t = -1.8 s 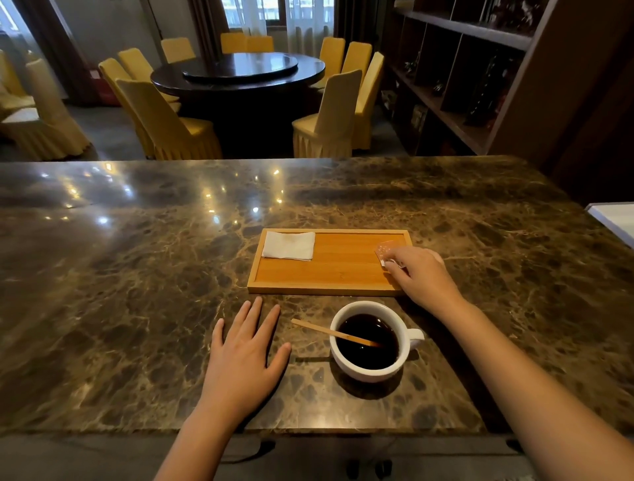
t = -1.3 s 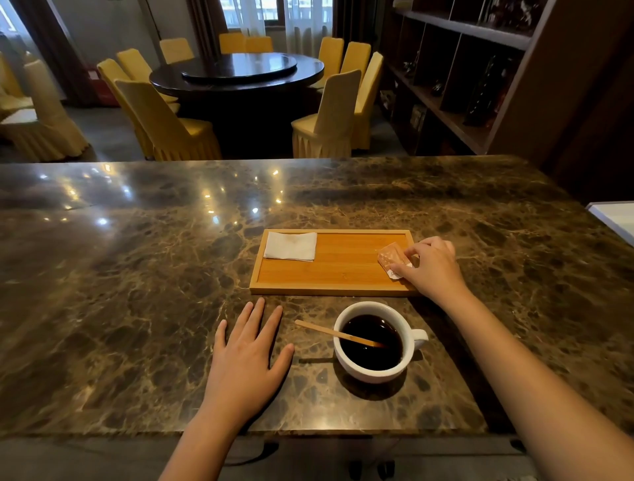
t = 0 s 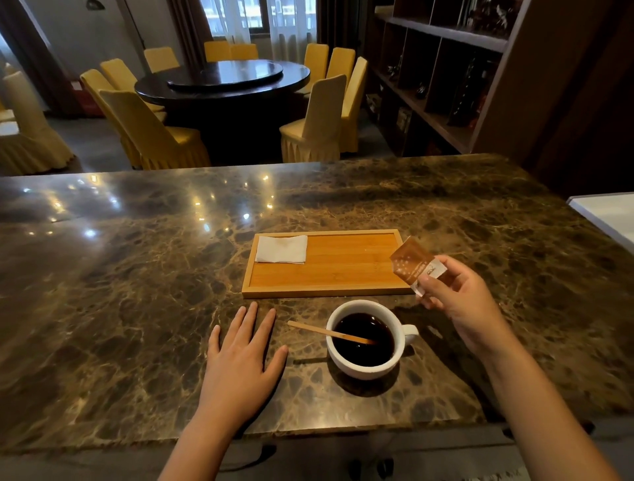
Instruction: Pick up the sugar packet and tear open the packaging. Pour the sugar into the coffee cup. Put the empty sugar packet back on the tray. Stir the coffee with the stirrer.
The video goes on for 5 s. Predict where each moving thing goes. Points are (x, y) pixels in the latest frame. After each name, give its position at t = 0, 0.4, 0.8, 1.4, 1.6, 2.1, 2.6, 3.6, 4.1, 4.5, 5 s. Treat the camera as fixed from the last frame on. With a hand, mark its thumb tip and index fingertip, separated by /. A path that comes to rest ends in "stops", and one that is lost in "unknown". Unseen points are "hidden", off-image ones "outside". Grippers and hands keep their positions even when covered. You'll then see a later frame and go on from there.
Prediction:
brown and white sugar packet: (417, 265) (394, 295) (391, 304) (391, 301) (391, 302) (403, 263) (392, 251) (381, 249) stops
wooden stirrer stick: (332, 333) (332, 333) (332, 333) (332, 333) (332, 333) (332, 333) (332, 333) (332, 333) (332, 333) (352, 292) (410, 316)
right hand: (414, 276)/(412, 268) (401, 296)/(393, 291) (402, 300)/(391, 293) (403, 294)/(396, 297) (404, 293)/(394, 293) (412, 260)/(408, 257) (396, 249)/(403, 251) (376, 257)/(370, 240) (309, 345)/(301, 322) (346, 302)/(340, 291) (409, 308)/(408, 297)

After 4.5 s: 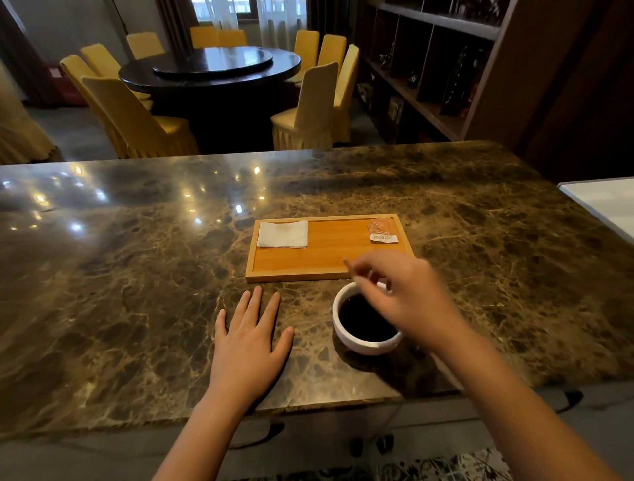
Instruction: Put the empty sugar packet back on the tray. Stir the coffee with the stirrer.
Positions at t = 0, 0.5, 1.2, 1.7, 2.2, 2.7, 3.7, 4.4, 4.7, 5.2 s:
wooden stirrer stick: (357, 273) (413, 294) (412, 299) (397, 298) (410, 304) (411, 294) (416, 294) (428, 255) (374, 216) (281, 238)
right hand: (353, 281)/(347, 270) (414, 285)/(413, 274) (419, 288)/(414, 288) (408, 294)/(405, 289) (417, 290)/(415, 291) (424, 289)/(417, 285) (423, 289)/(417, 287) (443, 242)/(438, 235) (378, 204)/(372, 188) (287, 247)/(276, 241)

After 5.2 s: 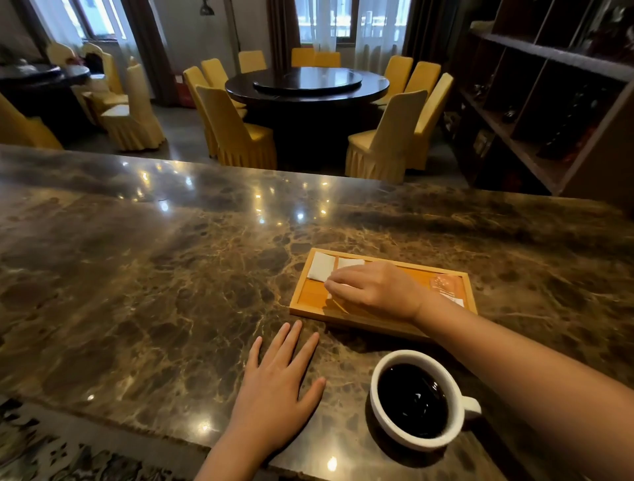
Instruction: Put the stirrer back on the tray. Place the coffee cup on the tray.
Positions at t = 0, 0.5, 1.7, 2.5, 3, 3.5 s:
wooden stirrer stick: (333, 278) (327, 291) stops
white coffee cup: (416, 400) (416, 400) (412, 398) (412, 280) (401, 280) (398, 279)
right hand: (337, 289)/(327, 281) (325, 313)/(325, 305) (459, 403)/(458, 427) (451, 280)/(438, 294) (436, 279)/(428, 293) (435, 276)/(427, 291)

